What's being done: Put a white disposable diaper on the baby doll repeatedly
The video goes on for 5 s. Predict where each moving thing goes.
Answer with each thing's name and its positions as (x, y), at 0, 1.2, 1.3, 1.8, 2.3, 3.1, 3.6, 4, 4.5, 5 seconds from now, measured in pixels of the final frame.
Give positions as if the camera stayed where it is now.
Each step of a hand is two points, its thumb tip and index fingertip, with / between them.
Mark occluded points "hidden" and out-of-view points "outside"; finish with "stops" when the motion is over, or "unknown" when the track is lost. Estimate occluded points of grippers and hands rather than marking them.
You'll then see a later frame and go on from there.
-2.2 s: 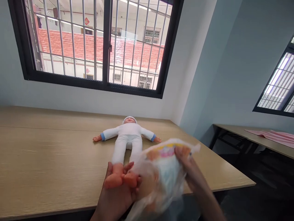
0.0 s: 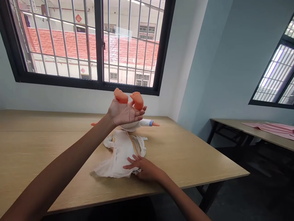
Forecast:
white disposable diaper: (123, 153) (128, 150) (128, 150) (127, 151) (127, 151) (126, 158) (126, 158) (126, 160) (130, 131) hidden
baby doll in white outfit: (130, 125) (128, 131) stops
left hand: (126, 91)/(140, 98) (121, 155)/(136, 163) (120, 157)/(136, 164) (120, 157)/(136, 161) (119, 157)/(135, 162) (115, 183)/(114, 184) (115, 157)/(121, 160) (114, 158)/(119, 161) (124, 133)/(126, 132) unknown
right hand: (138, 175)/(123, 168) (129, 179)/(124, 170) (129, 180)/(124, 171) (133, 183)/(126, 178) (135, 181)/(126, 177) (143, 161)/(138, 157) (142, 161)/(133, 160) (139, 161)/(136, 162) (141, 132)/(136, 135) unknown

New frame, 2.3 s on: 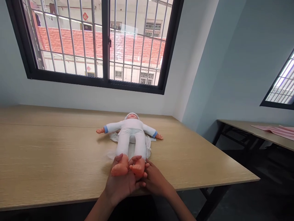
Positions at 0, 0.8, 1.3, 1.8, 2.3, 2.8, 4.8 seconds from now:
white disposable diaper: (132, 148) (132, 155) (132, 155) (131, 157) (135, 129) hidden (134, 133)
left hand: (125, 154)/(140, 159) (120, 179)/(119, 180) (120, 154)/(125, 157) (119, 154)/(124, 158) (129, 130)/(131, 130) unknown
right hand: (139, 178)/(130, 174) (148, 159)/(143, 155) (146, 159)/(138, 158) (143, 158)/(140, 160) (146, 130)/(141, 133) unknown

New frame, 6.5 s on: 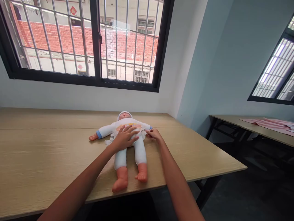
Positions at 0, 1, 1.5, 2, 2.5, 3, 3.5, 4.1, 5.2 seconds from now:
left hand: (137, 138)/(140, 134) (146, 138)/(143, 139) (149, 143)/(145, 142) (149, 142)/(148, 138) (148, 141)/(142, 131) (146, 137)/(139, 128) (125, 124)/(127, 124) (112, 140)/(112, 139) (104, 132)/(106, 127)
right hand: (145, 128)/(148, 133) (141, 125)/(142, 123) (139, 126)/(140, 124) (141, 119)/(137, 122) (147, 118)/(143, 121) (146, 119)/(143, 121) (145, 119)/(143, 123) (107, 150)/(108, 144) (113, 136)/(113, 137)

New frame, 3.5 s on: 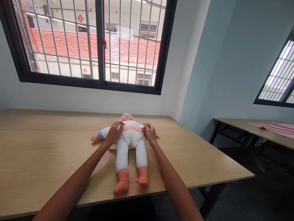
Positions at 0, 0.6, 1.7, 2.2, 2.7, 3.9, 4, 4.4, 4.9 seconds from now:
left hand: (125, 126)/(128, 126) (112, 142)/(112, 141) (105, 134)/(107, 129) (112, 126)/(112, 124) (122, 135)/(123, 128) (123, 134)/(127, 129) (123, 133)/(128, 129) (121, 131)/(128, 129) unknown
right hand: (146, 122)/(143, 126) (108, 152)/(108, 146) (113, 138)/(114, 139) (115, 130)/(114, 130) (124, 125)/(122, 127) (131, 128)/(130, 128) (132, 128)/(132, 126) (145, 121)/(144, 121) (140, 123)/(140, 124)

